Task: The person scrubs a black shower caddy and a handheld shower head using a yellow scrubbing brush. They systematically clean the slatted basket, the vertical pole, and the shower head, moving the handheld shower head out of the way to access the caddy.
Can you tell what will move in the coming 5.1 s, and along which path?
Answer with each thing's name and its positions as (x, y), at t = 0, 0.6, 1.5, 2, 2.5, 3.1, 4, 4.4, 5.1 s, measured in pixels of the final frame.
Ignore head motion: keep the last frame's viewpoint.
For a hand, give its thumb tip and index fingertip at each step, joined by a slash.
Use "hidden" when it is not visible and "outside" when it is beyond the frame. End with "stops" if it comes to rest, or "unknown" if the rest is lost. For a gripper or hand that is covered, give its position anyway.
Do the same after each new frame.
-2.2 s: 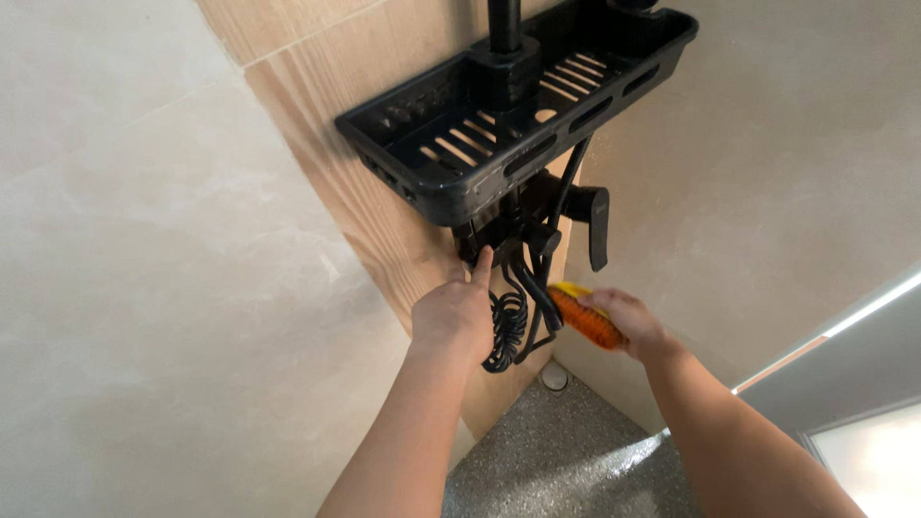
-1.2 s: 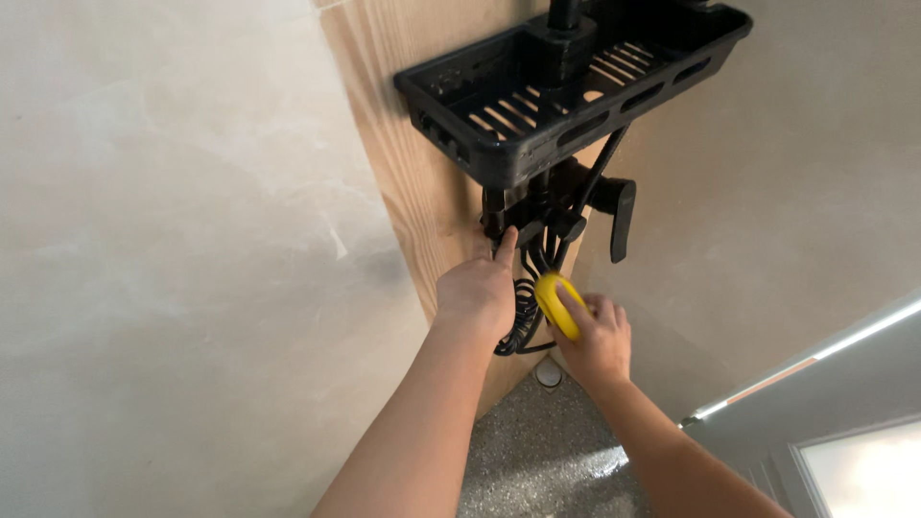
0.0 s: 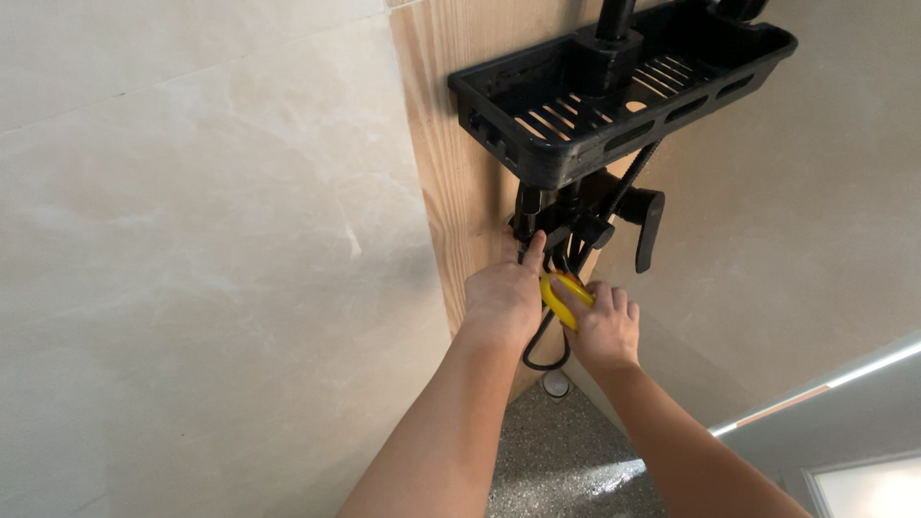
yellow scrubbing brush with orange bristles: (564, 299) (574, 362) (567, 343) (559, 325) (591, 288) (557, 303) (542, 326) (609, 238) (609, 297)
left hand: (515, 292)/(534, 230) (509, 310)/(531, 234) (514, 306)/(537, 238) (521, 300)/(537, 236) (518, 308)/(537, 237) (509, 310)/(533, 240) (514, 309)/(536, 242) (500, 324)/(527, 249) (499, 330)/(526, 256)
right hand: (569, 323)/(555, 282) (593, 352)/(570, 345) (581, 339)/(564, 315) (578, 326)/(561, 300) (602, 285)/(581, 268) (558, 290)/(579, 282) (535, 305)/(564, 289) (590, 257)/(640, 214) (582, 310)/(635, 270)

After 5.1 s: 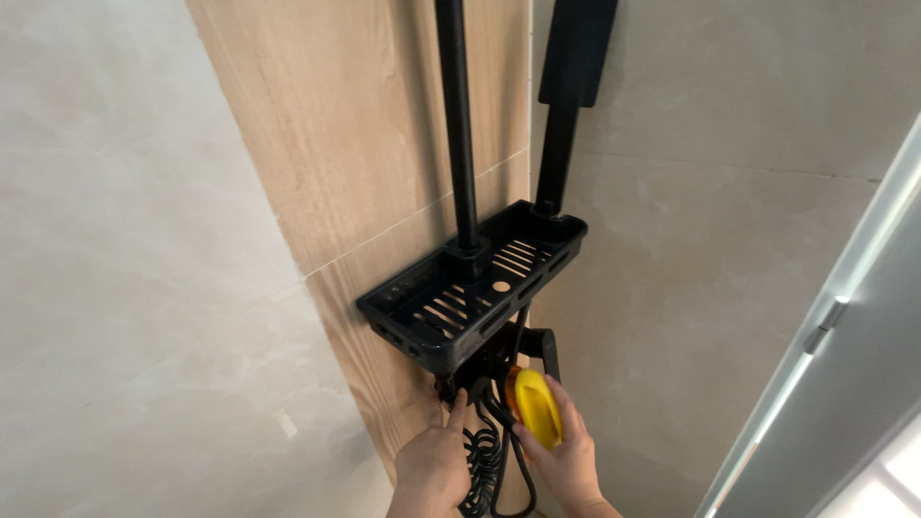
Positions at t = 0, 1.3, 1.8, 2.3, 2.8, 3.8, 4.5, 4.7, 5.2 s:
yellow scrubbing brush with orange bristles: (534, 407) (530, 318) (538, 316) (542, 311) (545, 315) (550, 338) (550, 341) (547, 340) (542, 344)
left hand: (445, 469)/(455, 389) (451, 457)/(463, 382) (461, 454)/(464, 382) (462, 458)/(467, 387) (463, 460)/(467, 393) (461, 459)/(467, 389) (462, 454)/(465, 386) (458, 466)/(463, 386) (459, 478)/(463, 393)
right hand: (516, 426)/(547, 377) (517, 327)/(494, 299) (523, 313)/(511, 289) (537, 304)/(512, 283) (547, 319)/(531, 280) (528, 329)/(514, 296) (515, 330)/(515, 304) (515, 328)/(520, 305) (512, 325)/(522, 303)

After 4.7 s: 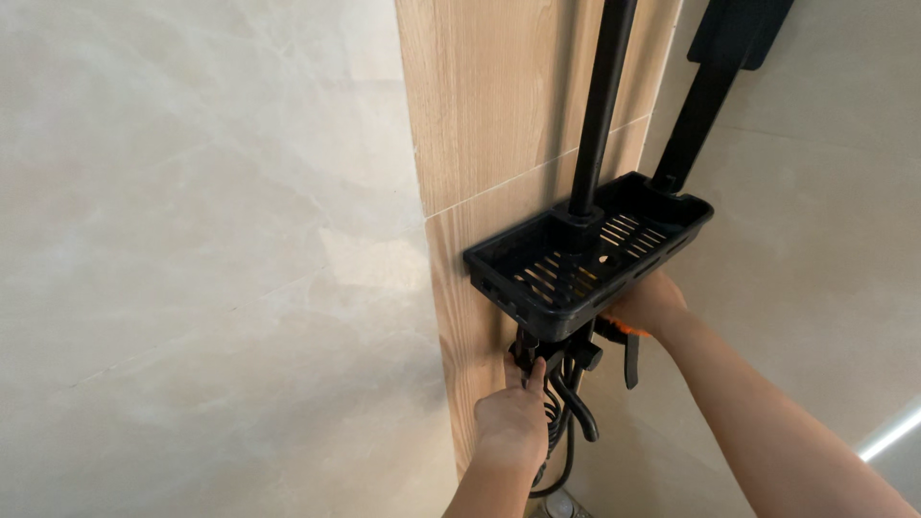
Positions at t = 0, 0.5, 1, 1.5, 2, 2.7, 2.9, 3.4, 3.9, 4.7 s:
yellow scrubbing brush with orange bristles: (625, 325) (618, 328) (606, 339) (615, 336) (610, 343) (631, 349) (601, 354) (563, 360) (604, 430) (821, 354)
left hand: (519, 433)/(531, 356) (519, 444)/(529, 363) (523, 436)/(526, 358) (526, 440)/(529, 359) (517, 437)/(525, 358) (510, 427)/(530, 359) (501, 433)/(524, 364) (502, 445)/(520, 365) (509, 433)/(516, 369) (637, 317)/(647, 288)
right hand: (593, 307)/(599, 284) (589, 304)/(601, 282) (575, 306)/(592, 283) (577, 304)/(585, 272) (577, 310)/(586, 287) (616, 324)/(638, 305) (590, 326)/(618, 309) (548, 376)/(565, 332) (581, 418)/(593, 388) (788, 327)/(795, 297)

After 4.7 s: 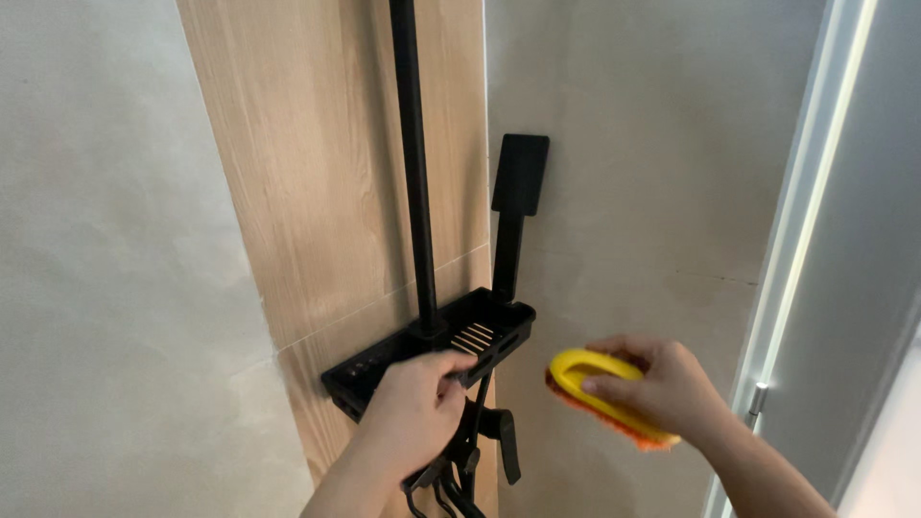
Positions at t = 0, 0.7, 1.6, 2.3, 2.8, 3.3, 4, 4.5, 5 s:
yellow scrubbing brush with orange bristles: (610, 397) (568, 195) (542, 205) (537, 218) (535, 230) (537, 218) (513, 143) (509, 167) (518, 147)
left hand: (455, 388)/(469, 363) (499, 269)/(487, 213) (502, 272)/(493, 220) (500, 273)/(489, 222) (499, 280)/(488, 227) (496, 282)/(494, 231) (517, 270)/(499, 240) (513, 279)/(499, 239) (489, 287)/(497, 243)
right hand: (580, 379)/(593, 354) (550, 209)/(569, 174) (529, 197)/(553, 170) (527, 209)/(546, 179) (525, 229)/(542, 203) (520, 233)/(545, 204) (522, 162)/(502, 128) (525, 179)/(498, 157) (516, 174)/(504, 149)

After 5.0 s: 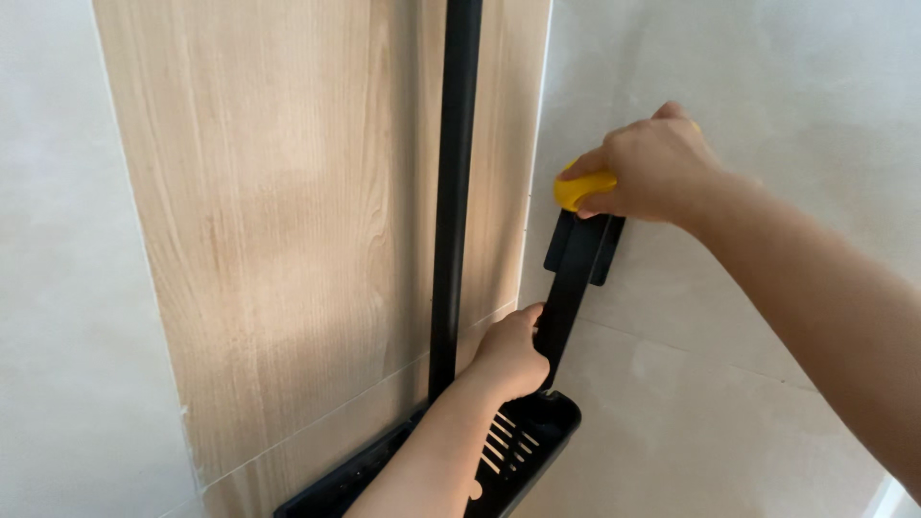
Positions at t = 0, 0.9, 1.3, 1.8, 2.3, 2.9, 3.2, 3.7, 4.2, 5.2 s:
yellow scrubbing brush with orange bristles: (593, 187) (576, 253) (590, 251) (578, 278) (573, 261) (586, 269) (566, 341) (567, 335) (587, 325) (589, 336)
black handheld shower head: (577, 266) (568, 284) (561, 297) (569, 245) (562, 299) (574, 247) (573, 258) (571, 260) stops
left hand: (522, 368)/(538, 304) (516, 348)/(510, 302) (519, 293)/(518, 298) (521, 288)/(531, 315) (519, 285)/(518, 299) (524, 280)/(503, 295) (523, 278)/(500, 294) (523, 278)/(498, 296) (522, 277)/(501, 293) (516, 279)/(533, 314)
right hand: (584, 224)/(571, 186) (580, 272)/(559, 248) (584, 278)/(560, 265) (580, 298)/(551, 287) (590, 271)/(553, 263) (597, 298)/(560, 288) (570, 367)/(530, 369) (578, 368)/(534, 360) (600, 352)/(561, 331) (592, 359)/(564, 330)

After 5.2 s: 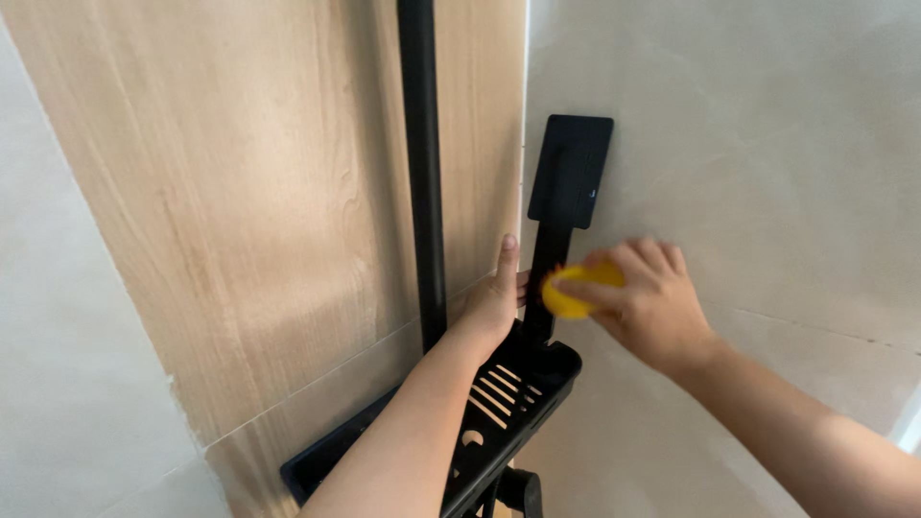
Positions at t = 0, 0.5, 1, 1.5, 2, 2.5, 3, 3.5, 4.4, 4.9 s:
yellow scrubbing brush with orange bristles: (584, 288) (584, 295) (602, 320) (680, 363) (680, 357) (705, 346) (647, 288) (528, 224) (540, 227) (549, 239)
black handheld shower head: (558, 219) (558, 231) (562, 216) (548, 213) (552, 169) (522, 173) (509, 272) (499, 298) (505, 309) (501, 307)
left hand: (506, 239)/(532, 271) (517, 256)/(530, 290) (556, 257)/(540, 266) (562, 255)/(523, 239) (570, 207)/(526, 199) (554, 211)/(537, 199) (506, 287)/(500, 272) (487, 309)/(504, 302) (490, 316)/(514, 317) (488, 309)/(514, 317)
right hand: (590, 311)/(558, 285) (573, 319)/(547, 291) (598, 314)/(603, 287) (710, 347)/(698, 331) (710, 349)/(703, 328) (737, 346)/(734, 319) (643, 273)/(662, 233) (504, 242)/(527, 189) (515, 243)/(534, 194) (521, 238)/(536, 203)

